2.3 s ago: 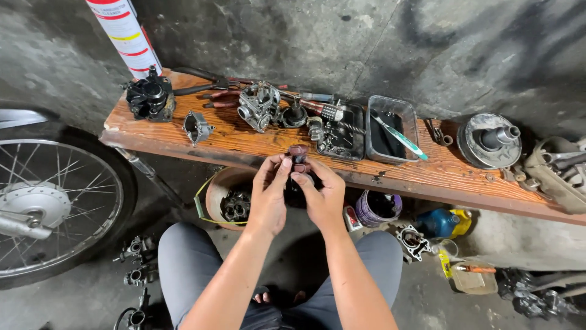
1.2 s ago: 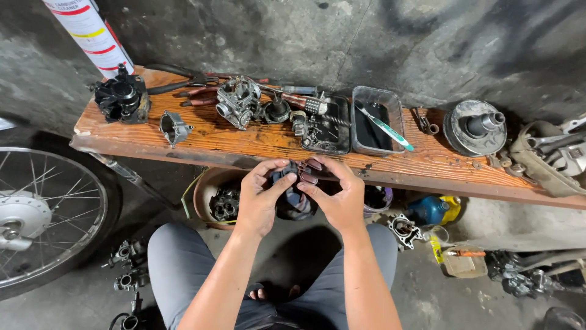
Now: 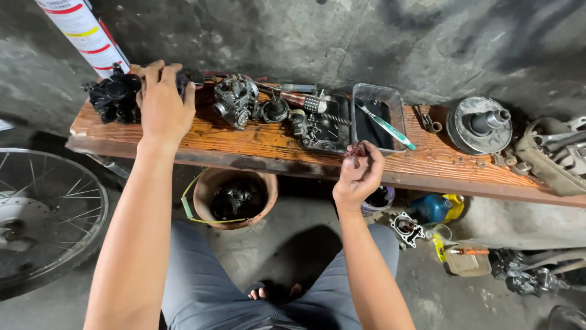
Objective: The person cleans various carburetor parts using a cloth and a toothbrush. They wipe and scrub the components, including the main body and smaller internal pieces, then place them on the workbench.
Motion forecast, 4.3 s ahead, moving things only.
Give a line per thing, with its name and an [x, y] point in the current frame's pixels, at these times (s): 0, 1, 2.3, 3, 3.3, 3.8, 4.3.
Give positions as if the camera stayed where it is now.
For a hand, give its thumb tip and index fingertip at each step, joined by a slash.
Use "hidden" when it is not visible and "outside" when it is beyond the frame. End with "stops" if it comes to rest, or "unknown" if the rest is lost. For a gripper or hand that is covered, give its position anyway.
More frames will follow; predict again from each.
reddish-brown carburetor float: [356, 153] [362, 155] [415, 150] [411, 150] stops
left hand: [191, 85]/[180, 69] [301, 137]/[307, 129] [335, 157]/[325, 135] [349, 149]/[340, 126] [335, 124]/[335, 128] [342, 119]/[335, 121] [194, 75]/[199, 69]
right hand: [350, 161]/[365, 146] [369, 167]/[370, 144] [414, 160]/[427, 140] [405, 157]/[421, 140] [405, 157]/[419, 139] [405, 152]/[418, 136] [404, 155]/[414, 143]

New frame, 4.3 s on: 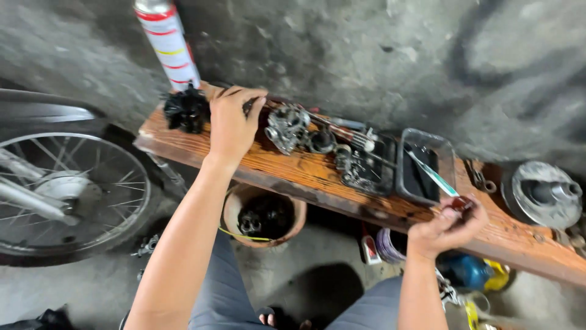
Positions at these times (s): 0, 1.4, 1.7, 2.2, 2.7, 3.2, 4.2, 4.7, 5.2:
reddish-brown carburetor float: [461, 207] [361, 197] hidden hidden hidden hidden hidden hidden hidden
dark striped cloth: [249, 105] [335, 167] [328, 173] [327, 193] [325, 178] [324, 177] [320, 178] [324, 180] [319, 182]
left hand: [261, 98]/[266, 93] [324, 167]/[322, 159] [323, 177]/[325, 172] [327, 191]/[331, 181] [323, 174]/[317, 161] [321, 170]/[319, 174] [319, 172]/[319, 174] [320, 170]/[321, 168] [321, 172]/[319, 176]
right hand: [454, 212]/[465, 201] [372, 184]/[359, 182] [336, 181]/[343, 162] [330, 192]/[337, 178] [332, 170]/[333, 163] [332, 170]/[334, 165] [327, 173]/[329, 169] [342, 172]/[343, 166] [327, 176]/[327, 169]

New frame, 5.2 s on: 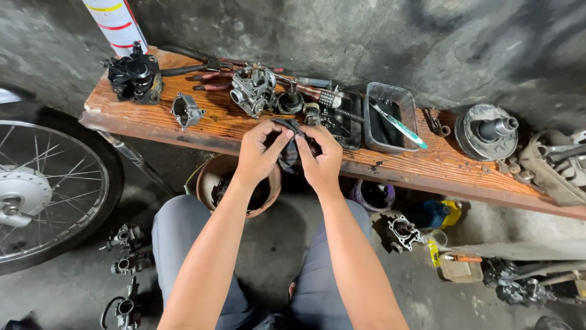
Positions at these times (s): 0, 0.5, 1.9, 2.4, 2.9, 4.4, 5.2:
reddish-brown carburetor float: hidden hidden hidden [313, 140] [311, 139] [300, 135] [304, 135]
dark striped cloth: [289, 145] [287, 141] [292, 136] [188, 67] [203, 81] [199, 73] [199, 73]
left hand: [290, 131]/[289, 136] [289, 131]/[287, 134] [298, 136]/[294, 131] [175, 38]/[173, 37] [185, 47]/[183, 51] [290, 130]/[290, 111] [295, 133]/[291, 117]
right hand: [296, 135]/[296, 128] [295, 134]/[296, 128] [296, 131]/[311, 113] [298, 134]/[307, 116] [298, 137]/[312, 113] [289, 141]/[312, 119] [291, 140]/[314, 120]

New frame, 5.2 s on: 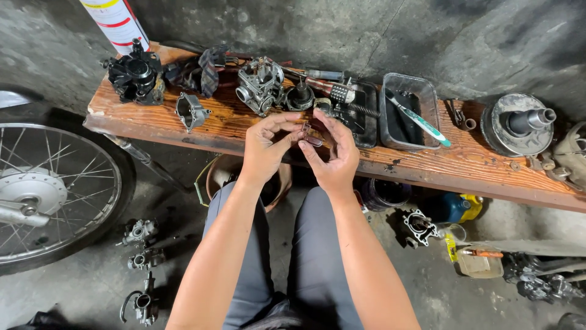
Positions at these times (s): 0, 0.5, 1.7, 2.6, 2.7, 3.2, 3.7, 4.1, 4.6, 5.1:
left hand: [303, 133]/[298, 115] [301, 133]/[296, 117] [303, 136]/[297, 121] [302, 135]/[298, 118] [300, 135]/[298, 118] [300, 133]/[294, 118] [299, 131]/[288, 123] [300, 134]/[282, 130] [299, 139]/[283, 135] [302, 137]/[286, 133]

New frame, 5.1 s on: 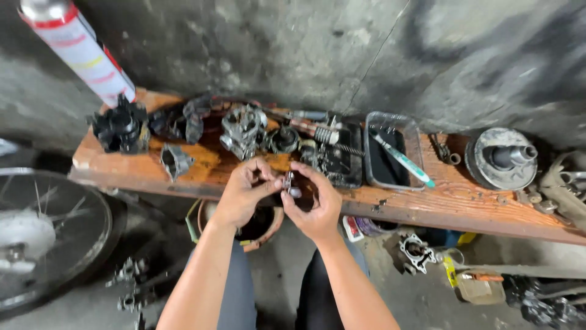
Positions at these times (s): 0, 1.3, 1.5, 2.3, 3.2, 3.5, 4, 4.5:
reddish-brown carburetor float: [293, 185] [335, 123] [336, 133] [358, 156] [343, 127] [335, 122] stops
tiny metal float needle: hidden [323, 128] [326, 136] [343, 158] [330, 131] [324, 126] [320, 126] [318, 121]
left hand: [287, 183]/[270, 180] [317, 127]/[295, 128] [319, 137]/[298, 138] [335, 156]/[311, 155] [325, 127]/[303, 132] [317, 124]/[300, 129] [315, 131]/[307, 120] [314, 123]/[309, 107]
right hand: [282, 191]/[300, 170] [325, 138]/[352, 104] [326, 147]/[353, 114] [347, 171]/[376, 139] [330, 138]/[358, 112] [324, 133]/[344, 112] [322, 133]/[335, 117] [320, 132]/[335, 115]

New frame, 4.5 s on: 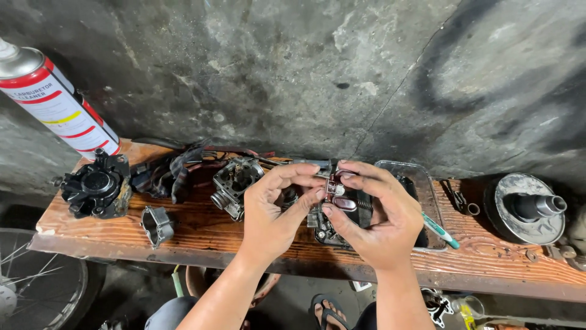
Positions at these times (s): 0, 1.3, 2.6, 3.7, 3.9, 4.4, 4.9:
reddish-brown carburetor float: [342, 191] [336, 185] [340, 186] [340, 184] [340, 184] [332, 184] [329, 183]
left hand: [321, 190]/[315, 171] [316, 185]/[316, 175] [318, 186]/[319, 182] [263, 160]/[262, 148] [250, 169]/[224, 136] [249, 208]/[229, 154] [242, 214]/[214, 152]
right hand: [329, 203]/[346, 182] [322, 201]/[341, 181] [328, 201]/[339, 184] [329, 200]/[342, 183] [329, 198]/[342, 182] [320, 199]/[333, 183] [317, 197]/[330, 182]

